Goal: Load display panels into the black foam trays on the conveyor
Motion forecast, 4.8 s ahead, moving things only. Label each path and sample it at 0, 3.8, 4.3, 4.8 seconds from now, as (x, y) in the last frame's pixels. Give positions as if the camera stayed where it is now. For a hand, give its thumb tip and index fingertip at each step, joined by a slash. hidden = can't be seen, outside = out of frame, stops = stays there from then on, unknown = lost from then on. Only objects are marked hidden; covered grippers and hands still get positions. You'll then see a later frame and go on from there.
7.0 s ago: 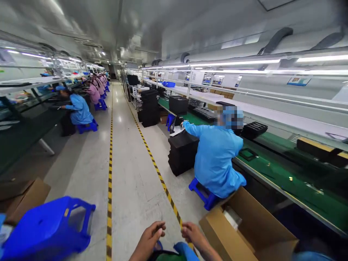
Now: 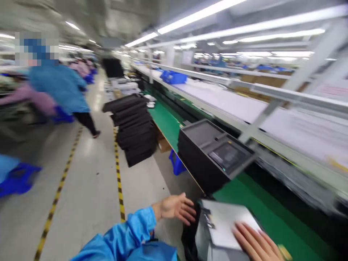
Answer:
silver-backed display panel: (228, 226) (223, 148) stops
silver-backed display panel: hidden hidden (177, 118) (167, 126)

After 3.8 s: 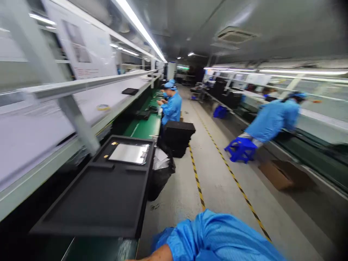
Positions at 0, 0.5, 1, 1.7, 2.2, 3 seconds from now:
black-framed display panel: hidden outside outside outside (116, 185) hidden
silver-backed display panel: hidden outside outside (123, 220) (114, 184) hidden

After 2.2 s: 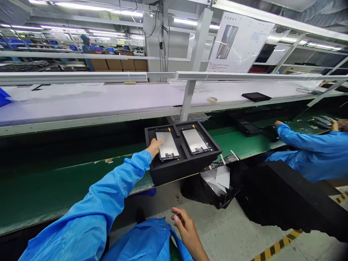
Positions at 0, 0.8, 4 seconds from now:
left hand: (166, 140)/(162, 139) (94, 235)/(97, 223) unknown
right hand: (175, 215)/(170, 210) (125, 212)/(129, 210) (10, 168)/(18, 162)

